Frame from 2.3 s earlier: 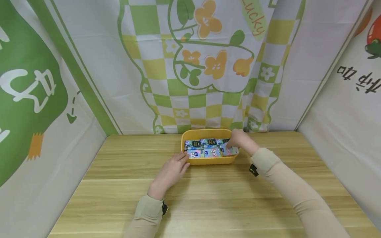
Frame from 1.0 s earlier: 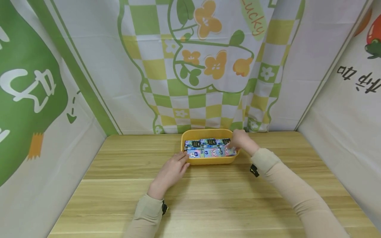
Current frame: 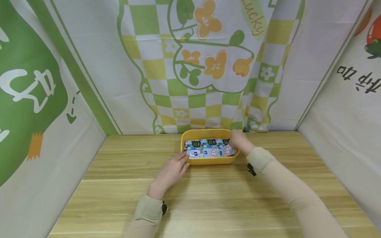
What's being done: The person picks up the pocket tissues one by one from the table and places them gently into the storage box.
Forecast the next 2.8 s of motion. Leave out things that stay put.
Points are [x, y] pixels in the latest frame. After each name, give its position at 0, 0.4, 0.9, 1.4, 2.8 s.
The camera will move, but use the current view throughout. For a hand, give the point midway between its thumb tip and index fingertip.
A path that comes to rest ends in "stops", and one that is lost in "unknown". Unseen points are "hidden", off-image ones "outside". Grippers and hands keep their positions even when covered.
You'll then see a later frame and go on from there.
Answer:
right hand: [228, 142] [228, 142] [229, 144] [228, 150] unknown

